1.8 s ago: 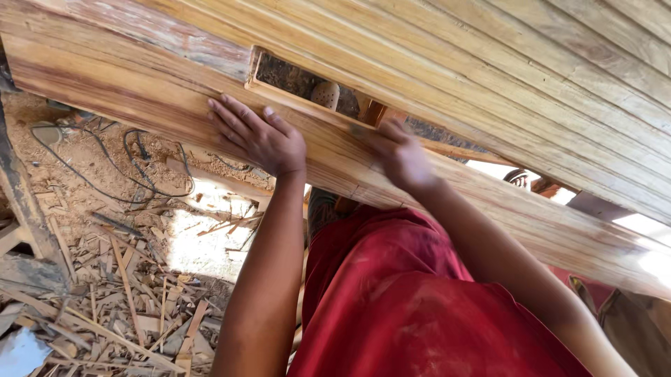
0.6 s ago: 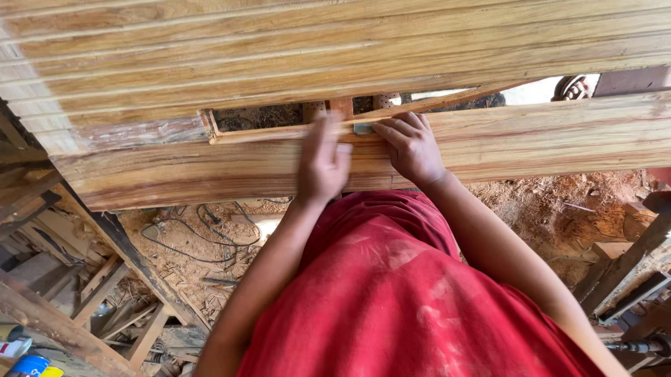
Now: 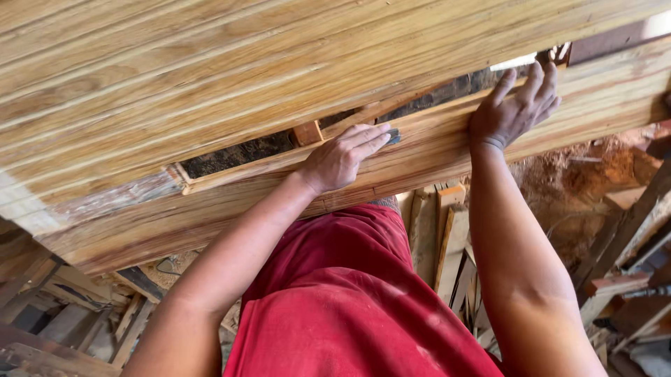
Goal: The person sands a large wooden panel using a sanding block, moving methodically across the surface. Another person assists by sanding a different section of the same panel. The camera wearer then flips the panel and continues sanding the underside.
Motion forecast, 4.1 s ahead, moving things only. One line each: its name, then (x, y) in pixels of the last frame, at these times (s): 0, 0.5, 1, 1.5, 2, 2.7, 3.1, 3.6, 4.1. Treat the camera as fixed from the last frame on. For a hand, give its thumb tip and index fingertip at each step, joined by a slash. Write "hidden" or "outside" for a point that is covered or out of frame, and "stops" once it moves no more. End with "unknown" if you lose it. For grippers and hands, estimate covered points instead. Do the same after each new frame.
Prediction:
small dark folded sandpaper block: (392, 136) (404, 127) (406, 124) (405, 132) (417, 133) (429, 128) (459, 119) (455, 120) (398, 136)
left hand: (365, 150)/(387, 136) (382, 141)/(402, 126) (385, 135)/(405, 128) (388, 138)/(406, 129) (408, 131)/(423, 126) (410, 129)/(425, 128) (436, 125)/(454, 123) (432, 125)/(447, 124) (376, 135)/(393, 134)

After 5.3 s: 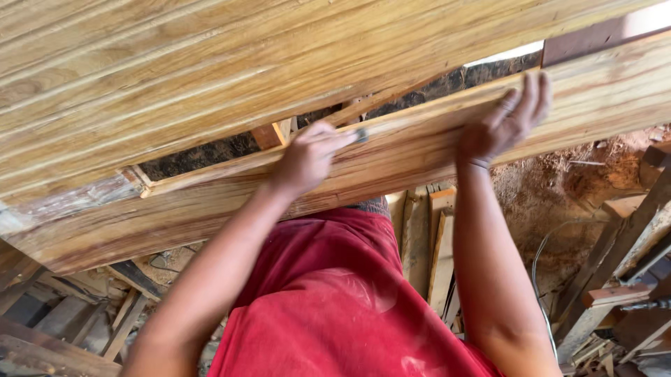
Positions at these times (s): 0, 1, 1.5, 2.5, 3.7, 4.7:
small dark folded sandpaper block: (360, 136) (508, 91) (564, 80) (660, 46) outside (632, 60)
left hand: (336, 140)/(356, 134) (475, 100)/(500, 96) (527, 89)/(553, 83) (596, 71)/(646, 51) (650, 63)/outside (585, 76)/(625, 62)
right hand: (524, 86)/(529, 65) (667, 40)/outside (668, 42)/outside outside outside outside

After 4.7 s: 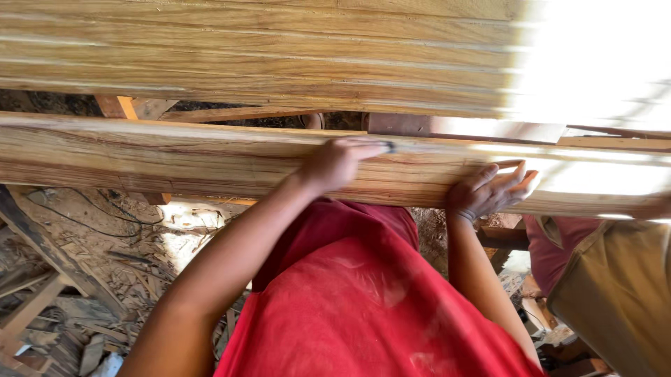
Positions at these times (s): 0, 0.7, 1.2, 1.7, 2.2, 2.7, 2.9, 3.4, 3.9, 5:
small dark folded sandpaper block: (389, 148) (316, 138) (209, 143) (191, 141) (169, 151) (153, 148) (159, 148) (185, 136) (208, 138) (214, 131)
left hand: (358, 148)/(384, 147) (245, 140)/(231, 122) (88, 147)/(65, 160) (97, 144)/(72, 160) (83, 143)/(58, 159) stops
right hand: (496, 164)/(523, 161) (326, 139)/(324, 137) (229, 155)/(213, 139) (208, 163)/(192, 139) (195, 188)/(164, 148) (181, 190)/(160, 143) (192, 189)/(169, 145) (193, 154)/(192, 126) (216, 129)/(207, 126) (233, 151)/(224, 125)

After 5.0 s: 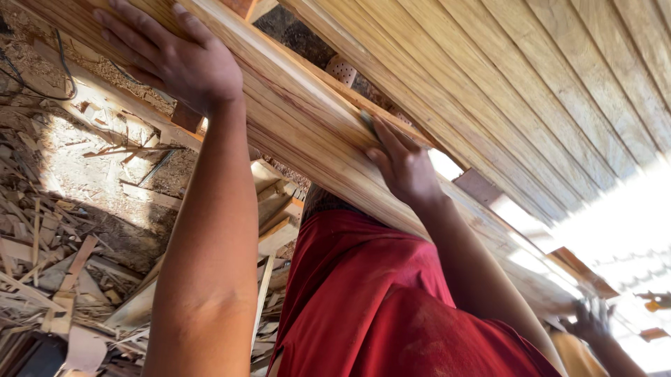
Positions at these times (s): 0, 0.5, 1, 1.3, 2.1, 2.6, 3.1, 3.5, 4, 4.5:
small dark folded sandpaper block: (368, 120) (388, 117) (402, 128) (385, 122) (330, 81) (337, 79) (366, 85) (326, 49) (355, 78) (432, 141)
left hand: (179, 18)/(120, 8) (173, 14)/(108, 3) (172, 7)/(107, 2) (178, 3)/outside (180, 10)/outside outside outside outside outside outside
right hand: (376, 154)/(383, 123) (366, 162)/(399, 120) (376, 171)/(411, 126) (358, 166)/(389, 121) (306, 125)/(332, 69) (307, 119)/(338, 79) (328, 98)/(367, 82) (291, 84)/(335, 64) (315, 117)/(365, 83) (436, 166)/(435, 131)

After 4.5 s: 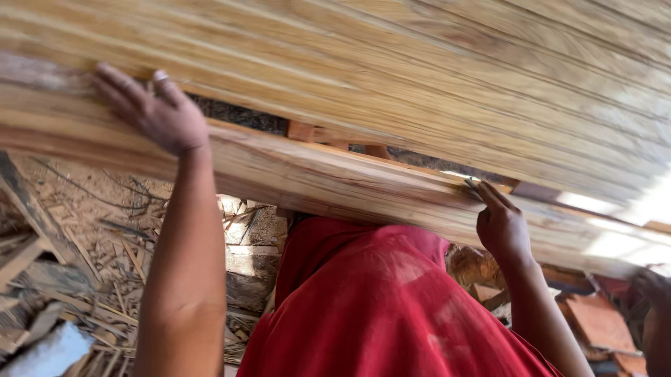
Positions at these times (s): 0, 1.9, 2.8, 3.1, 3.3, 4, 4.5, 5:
small dark folded sandpaper block: (473, 188) (134, 114) (164, 113) (195, 122) (211, 128) (252, 143) (248, 127) (368, 179)
left hand: (154, 80)/(102, 70) (78, 96)/(137, 115) (60, 130)/(48, 146) (140, 161)/(118, 175) (130, 163)/(105, 177) (132, 160)/(109, 172) (130, 160)/(105, 174) (131, 153)/(108, 176)
right hand: (483, 208)/(473, 181) (155, 151)/(170, 110) (165, 162)/(177, 107) (200, 165)/(218, 123) (213, 187)/(214, 124) (252, 181)/(250, 137) (280, 149)/(258, 125) (385, 183)/(378, 170)

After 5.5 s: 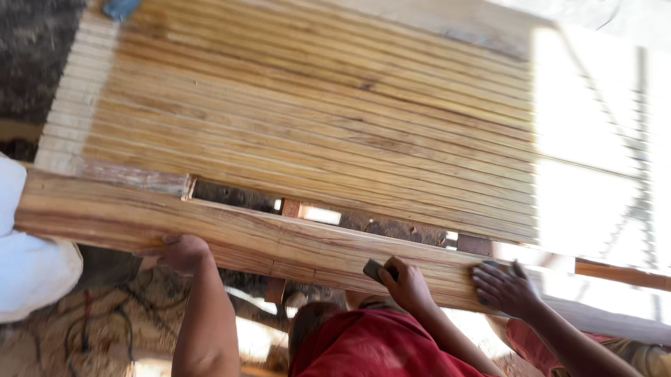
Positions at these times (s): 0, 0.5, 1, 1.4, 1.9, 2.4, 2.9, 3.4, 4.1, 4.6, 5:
small dark folded sandpaper block: (376, 271) (390, 364) (314, 374) outside outside outside outside outside outside outside outside
left hand: (165, 236)/(133, 253) (191, 304)/(166, 297) outside outside outside outside outside outside outside outside outside
right hand: (381, 270)/(385, 270) (396, 372)/(399, 364) (304, 371)/(307, 361) outside outside outside outside outside outside outside outside

